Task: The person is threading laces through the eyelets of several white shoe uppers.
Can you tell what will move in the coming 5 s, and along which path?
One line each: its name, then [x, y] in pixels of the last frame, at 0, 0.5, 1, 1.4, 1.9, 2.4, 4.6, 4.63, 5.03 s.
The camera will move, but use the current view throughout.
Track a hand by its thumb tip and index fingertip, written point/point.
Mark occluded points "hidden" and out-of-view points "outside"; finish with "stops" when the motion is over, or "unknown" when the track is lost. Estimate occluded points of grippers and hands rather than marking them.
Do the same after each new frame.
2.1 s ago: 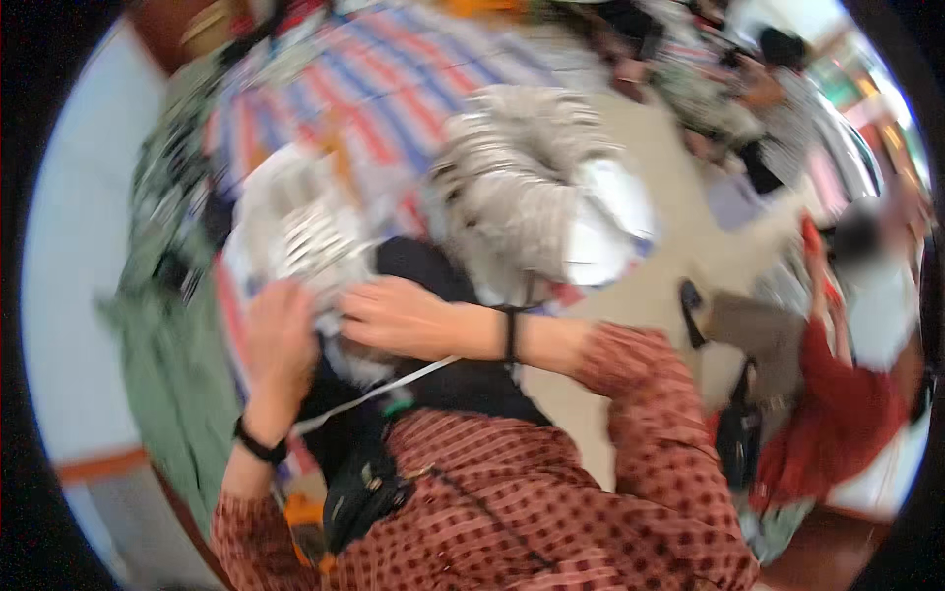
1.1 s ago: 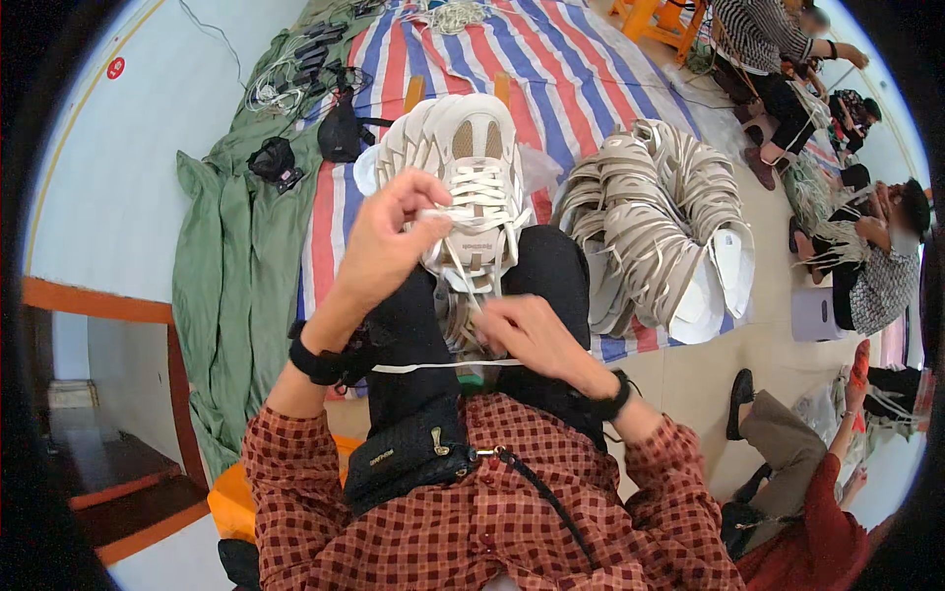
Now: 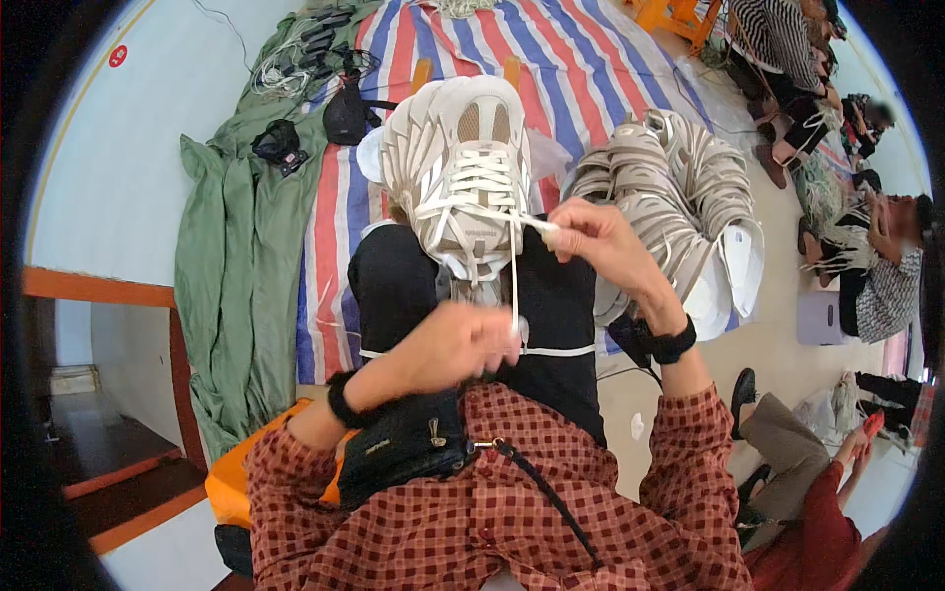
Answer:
left hand: [512, 341]/[510, 358] [344, 296]/[355, 300] [234, 183]/[249, 155] [199, 153]/[223, 116] [356, 214]/[360, 207] [420, 221]/[417, 215] [441, 203]/[432, 201] [430, 205]/[422, 205] [420, 219]/[417, 225]
right hand: [547, 238]/[555, 242] [501, 263]/[492, 256] [551, 277]/[556, 289] [700, 170]/[689, 161] [539, 233]/[534, 230] [531, 222]/[528, 215] [463, 272]/[455, 262] [457, 273]/[447, 264] [448, 314]/[453, 317]

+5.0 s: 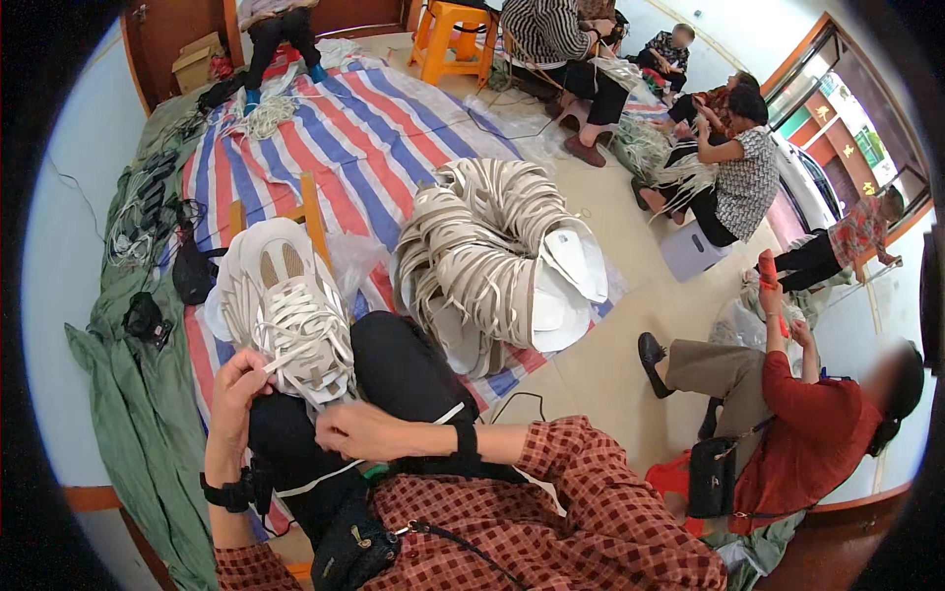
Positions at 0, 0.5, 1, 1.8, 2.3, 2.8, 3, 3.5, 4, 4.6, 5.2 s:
white and beige shoe upper: [298, 313] [288, 317] [288, 311] [268, 272] [274, 282] [295, 300] [239, 388] [219, 381] [253, 392] [213, 364] [212, 374]
white shoelace: [303, 337] [301, 332] [294, 330] [275, 325] [263, 322] [298, 300] [244, 370] hidden hidden hidden hidden
stack of white shoe uppers: [236, 295] [236, 295] [236, 295] [236, 295] [236, 295] [248, 283] [289, 285] [276, 284] [272, 274] [267, 277] [262, 287]
left hand: [261, 370]/[261, 376] [292, 397]/[298, 386] [341, 365]/[343, 361] [323, 298]/[320, 265] [328, 314]/[320, 311] [321, 370]/[314, 363] [215, 394]/[208, 383] [215, 336]/[203, 325] [211, 413]/[201, 391] [243, 424]/[242, 412] [271, 343]/[253, 301]
right hand: [323, 439]/[329, 439] [349, 348]/[349, 340] [341, 360]/[344, 355] [323, 291]/[314, 272] [317, 293]/[315, 286] [304, 301]/[316, 306] [334, 248]/[342, 255] [341, 273]/[338, 252] [289, 286]/[283, 279] [302, 259]/[276, 254] [298, 327]/[300, 264]

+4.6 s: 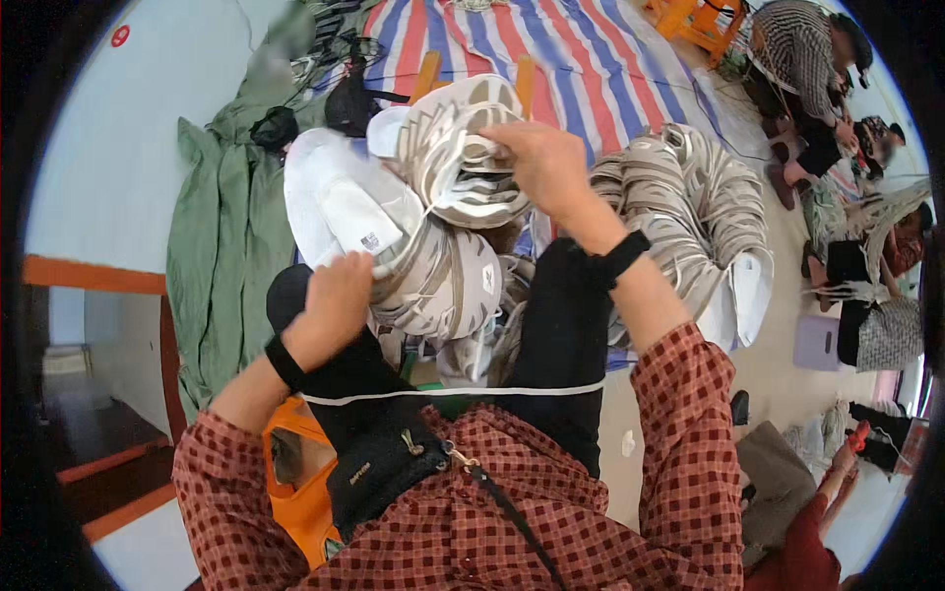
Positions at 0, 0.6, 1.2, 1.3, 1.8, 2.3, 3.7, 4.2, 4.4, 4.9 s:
white and beige shoe upper: [354, 214] [387, 197] stops
stack of white shoe uppers: [465, 151] [448, 158] [490, 163] [484, 166] [460, 167] [451, 164] [481, 150] [481, 186] [483, 156] [483, 156]
white shoelace: [458, 392] [458, 392] [458, 392] [458, 392] [458, 392] [458, 392] [458, 392] [458, 392] [471, 349] [512, 274]
left hand: [355, 286]/[360, 274] [430, 218]/[427, 165] [465, 233]/[463, 183] [469, 237]/[479, 180] [401, 230]/[412, 168] [387, 192]/[401, 151] [413, 214]/[417, 165] [430, 219]/[425, 167] [434, 299]/[451, 267] [380, 267]/[397, 258]
right hand: [514, 151]/[486, 132] [475, 219]/[505, 154] [508, 265]/[547, 200] [505, 259]/[539, 214] [490, 264]/[520, 220] [494, 256]/[507, 244] [507, 244]/[526, 185] [546, 256]/[546, 211] [537, 373]/[534, 362] [650, 280]/[635, 282]

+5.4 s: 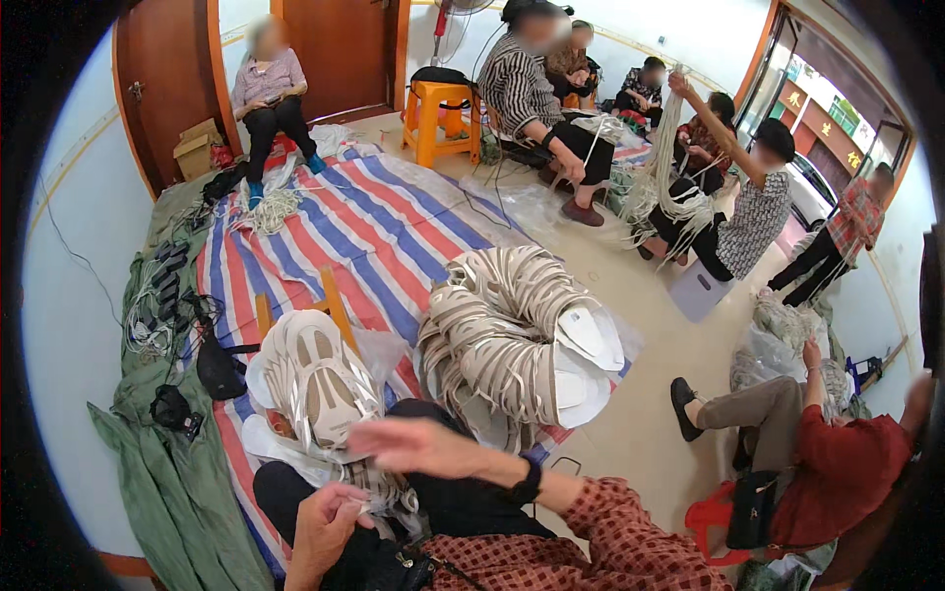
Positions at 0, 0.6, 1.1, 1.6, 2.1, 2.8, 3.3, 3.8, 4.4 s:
white shoelace: [369, 499] [361, 435] [372, 450] [341, 470] [345, 456] [341, 473] [342, 470] [336, 474] [314, 495]
left hand: [355, 503]/[360, 497] [270, 505]/[272, 501] [330, 513]/[331, 503] [319, 379]/[288, 356] [324, 373]/[291, 343] [326, 380]/[312, 362] [316, 378]/[318, 367] [316, 377]/[319, 361] [308, 381]/[308, 348]
right hand: [380, 462]/[353, 429] [481, 363]/[459, 356] [482, 340]/[472, 341] [349, 366]/[350, 363] [340, 352]/[346, 359] [344, 368]/[348, 365] [337, 374]/[343, 365] [340, 368]/[344, 364] [336, 368]/[334, 357]

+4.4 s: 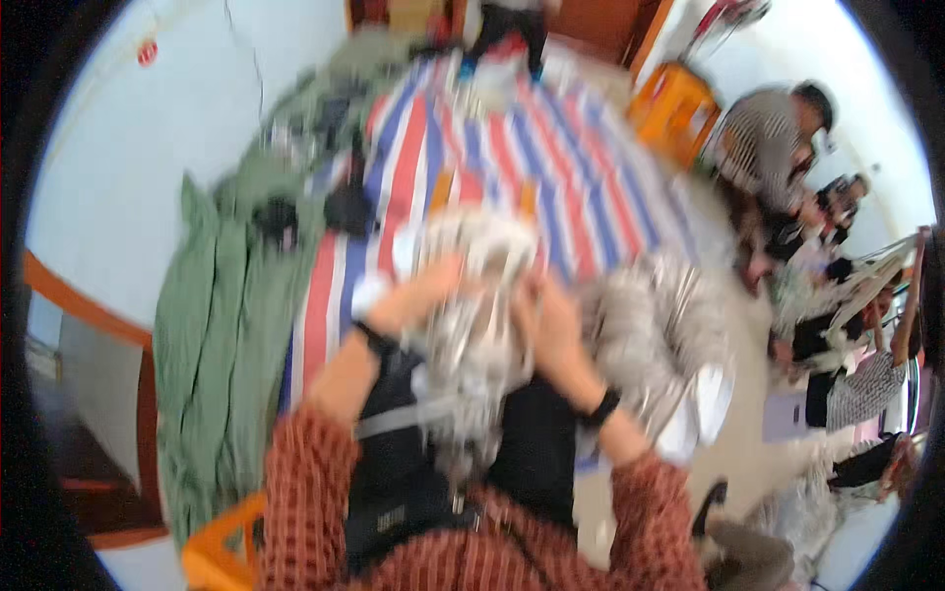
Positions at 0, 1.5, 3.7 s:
white shoelace: [428, 411] [475, 398] [499, 292]
left hand: [489, 293]/[502, 259] [474, 281]/[467, 278] [145, 340]/[148, 339]
right hand: [518, 295]/[521, 283] [541, 328]/[537, 316] [710, 381]/[702, 379]

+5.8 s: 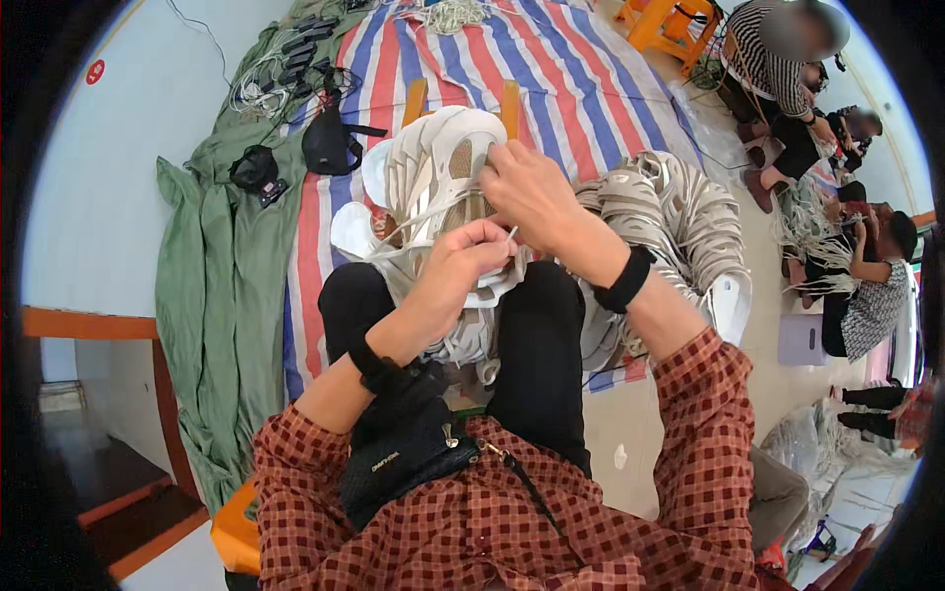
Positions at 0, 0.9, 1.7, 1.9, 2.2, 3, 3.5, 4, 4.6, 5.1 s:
white shoelace: [443, 210] [440, 212] [447, 201] [450, 200] [446, 202] [449, 202] [435, 211] [455, 202] [466, 219] [460, 216]
left hand: [503, 245]/[503, 250] [500, 243]/[512, 227] [497, 210]/[501, 205] [486, 220]/[490, 214] [491, 221]/[490, 225] [496, 220]/[494, 221] [495, 223]/[504, 213] [501, 228]/[509, 223] [513, 248]/[508, 235] [512, 247]/[500, 220]
right hand: [501, 205]/[498, 185] [516, 185]/[507, 163] [508, 173]/[511, 175] [510, 174]/[514, 177] [507, 174]/[514, 167] [509, 171]/[529, 176] [508, 192]/[503, 177] [518, 182]/[528, 187] [554, 204]/[563, 210] [505, 216]/[525, 205]

